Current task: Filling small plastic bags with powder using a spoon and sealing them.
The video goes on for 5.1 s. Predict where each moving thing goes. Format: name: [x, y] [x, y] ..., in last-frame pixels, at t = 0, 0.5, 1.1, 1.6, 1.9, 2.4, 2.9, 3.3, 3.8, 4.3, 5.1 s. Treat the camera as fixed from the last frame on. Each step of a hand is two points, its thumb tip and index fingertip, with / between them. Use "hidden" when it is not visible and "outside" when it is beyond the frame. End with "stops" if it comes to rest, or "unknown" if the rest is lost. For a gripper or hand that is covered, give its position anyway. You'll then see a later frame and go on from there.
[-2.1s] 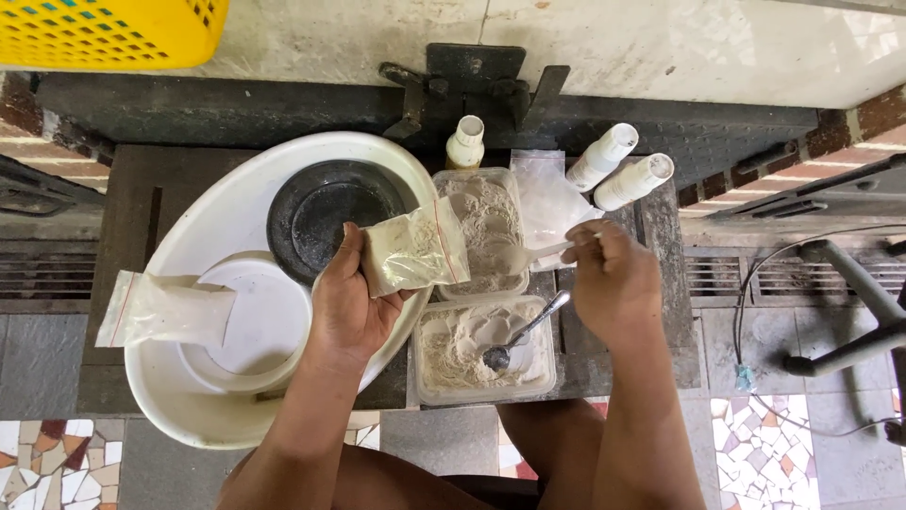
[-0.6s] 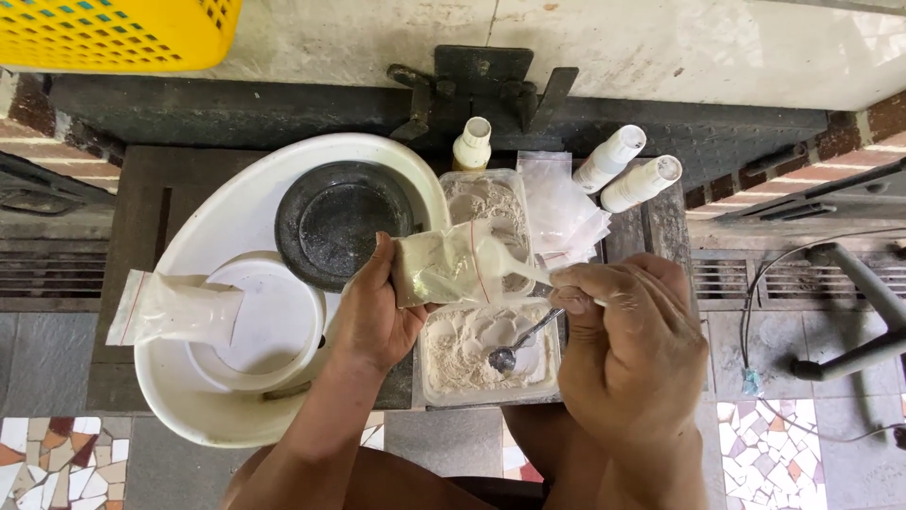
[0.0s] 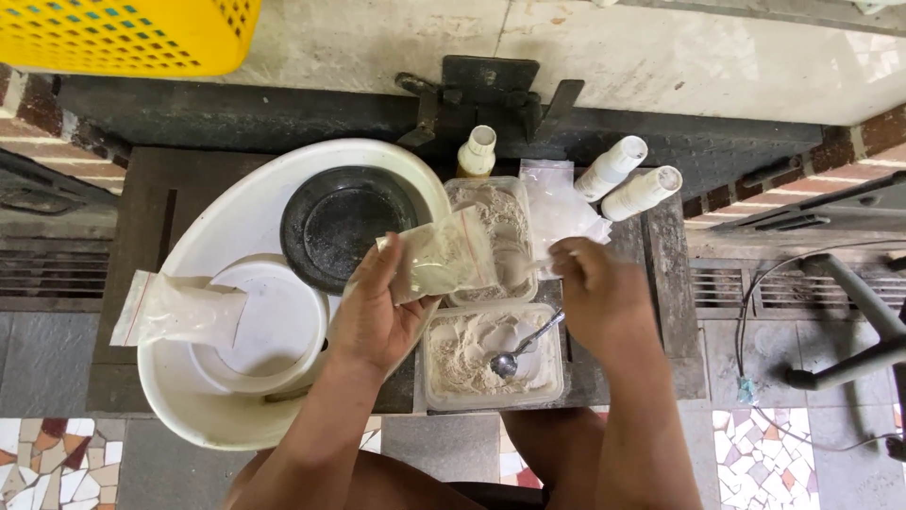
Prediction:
small zip bag of powder: [439, 258] [439, 254] [451, 262] [460, 265] [467, 265] [474, 268] [482, 272] [488, 275] [475, 268] [466, 264] [417, 242]
left hand: [384, 238]/[415, 238] [403, 237]/[410, 232] [399, 244]/[420, 242] [394, 233]/[435, 240] [394, 242]/[431, 245] [383, 243]/[416, 242] [405, 247]/[446, 248] [429, 252]/[487, 249] [422, 248]/[467, 243] [392, 238]/[449, 238] [338, 224]/[391, 222]
right hand: [567, 258]/[556, 253] [558, 255]/[553, 253] [498, 273]/[504, 258] [503, 265]/[510, 269] [510, 261]/[513, 265] [516, 255]/[521, 265] [510, 254]/[514, 260] [516, 267]/[527, 271] [510, 269]/[522, 271] [577, 249]/[567, 263] [536, 253]/[538, 248]

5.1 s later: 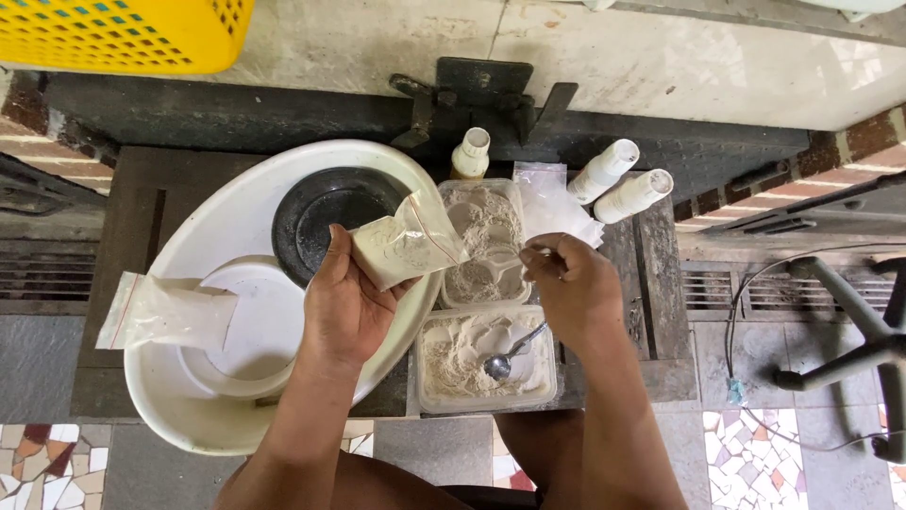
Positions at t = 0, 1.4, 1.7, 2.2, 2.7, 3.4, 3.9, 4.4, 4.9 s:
small zip bag of powder: [409, 242] [409, 242] [410, 249] [411, 256] [412, 266] [426, 270] [429, 269] [412, 261] [415, 260]
white plastic spoon: [521, 254] [522, 235] [533, 234] [540, 234] [573, 244] [562, 247] [546, 268] [547, 242] [534, 247]
left hand: [329, 224]/[383, 222] [347, 232]/[376, 229] [345, 235]/[378, 233] [346, 231]/[372, 239] [366, 232]/[388, 239] [372, 235]/[391, 251] [372, 236]/[399, 245] [359, 233]/[382, 238] [358, 234]/[382, 239]
right hand: [528, 254]/[530, 248] [554, 230]/[540, 222] [567, 228]/[565, 220] [575, 225]/[577, 218] [644, 228]/[644, 221] [613, 230]/[609, 224] [587, 264]/[588, 243] [578, 225]/[575, 224] [560, 230]/[557, 230]

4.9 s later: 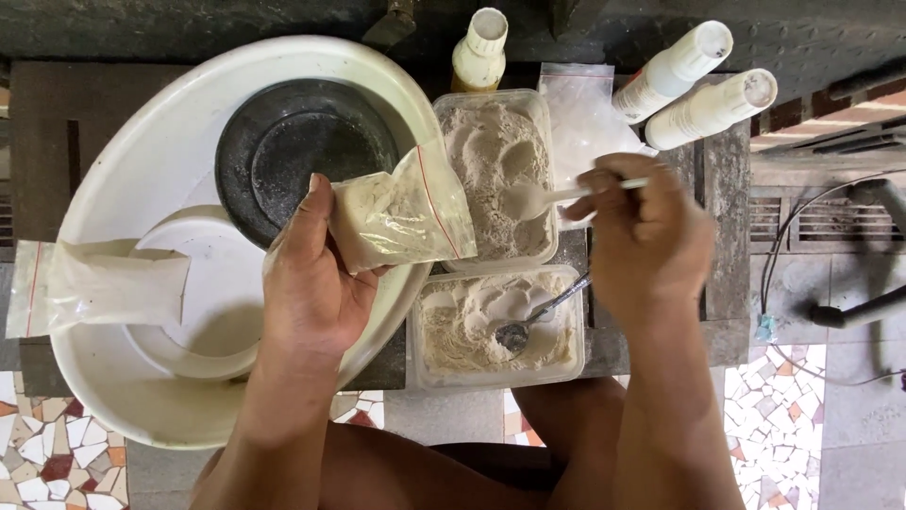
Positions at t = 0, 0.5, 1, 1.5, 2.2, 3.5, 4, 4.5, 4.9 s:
small zip bag of powder: [402, 213] [403, 219] [416, 239] [426, 245] [409, 226] [435, 238] [402, 219] stops
white plastic spoon: [566, 194] [602, 193] [615, 217] [564, 265] [567, 196] [535, 269] [563, 199] [550, 202] [612, 192]
left hand: [319, 180]/[355, 184] [326, 180]/[355, 201] [351, 191]/[366, 208] [362, 201]/[355, 238] [337, 190]/[362, 210] [363, 195]/[384, 208] [333, 183]/[366, 190] [332, 187]/[364, 202] [335, 183]/[364, 193]
right hand: [605, 169]/[601, 169] [678, 163]/[670, 159] [725, 197]/[723, 175] [598, 254]/[602, 250] [608, 185]/[604, 180] [576, 299]/[558, 274] [606, 174]/[597, 170] [591, 185]/[577, 175] [689, 167]/[678, 160]

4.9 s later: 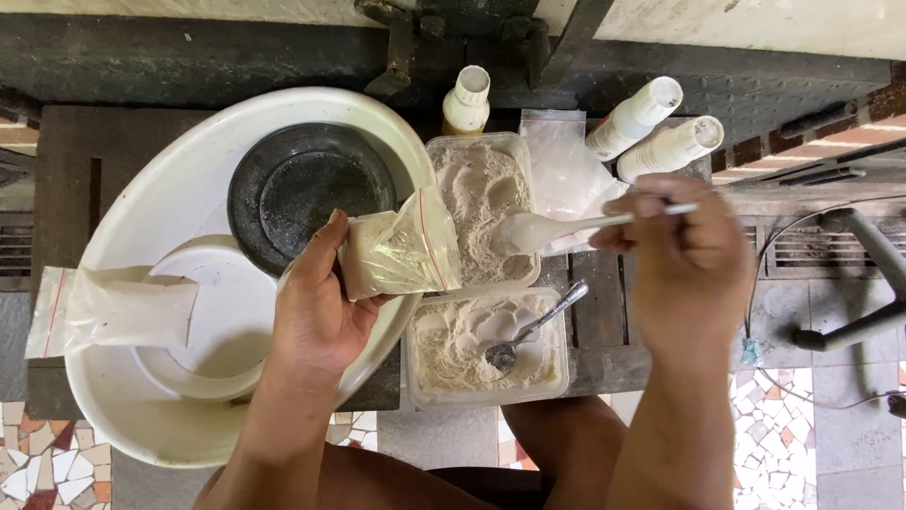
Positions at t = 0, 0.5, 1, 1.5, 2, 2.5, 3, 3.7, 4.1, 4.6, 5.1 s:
small zip bag of powder: [401, 248] [415, 261] [417, 258] [399, 249] [399, 250] [399, 251] [400, 251] [408, 257] [413, 265] [425, 263] [355, 227]
white plastic spoon: [583, 222] [589, 234] [597, 259] [545, 202] [543, 234] [544, 249] [548, 244] [601, 237] [588, 242] [524, 284] [549, 231]
left hand: [341, 215]/[366, 224] [356, 220]/[379, 235] [355, 221]/[355, 249] [333, 214]/[366, 215] [332, 214]/[362, 210] [331, 215]/[360, 213] [331, 215]/[363, 216] [345, 216]/[380, 223] [354, 219]/[383, 226] [352, 221]/[399, 233] [278, 205]/[346, 190]
right hand: [646, 200]/[636, 195] [663, 215]/[662, 199] [670, 262]/[676, 236] [572, 215]/[563, 204] [565, 228]/[559, 216] [560, 235]/[556, 214] [576, 220]/[567, 209] [698, 210]/[697, 191] [673, 218]/[672, 200] [554, 307]/[558, 288] [590, 227]/[591, 213]

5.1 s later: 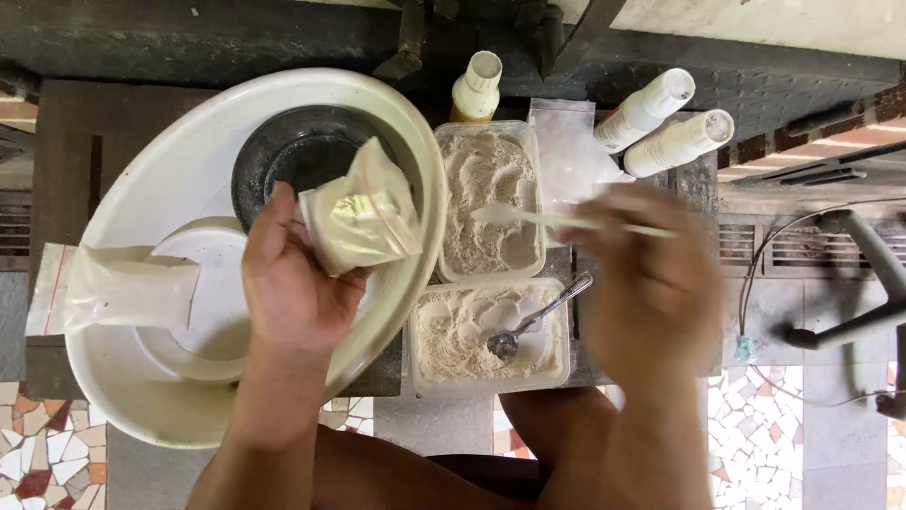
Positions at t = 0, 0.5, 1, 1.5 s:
white plastic spoon: [561, 221] [523, 226] [494, 230] [483, 241]
left hand: [284, 189]/[352, 174] [294, 188]/[339, 157] [305, 194]/[353, 158] [300, 193]/[343, 156]
right hand: [602, 218]/[605, 204] [514, 217]/[505, 201] [509, 234]/[493, 214] [502, 252]/[485, 231]

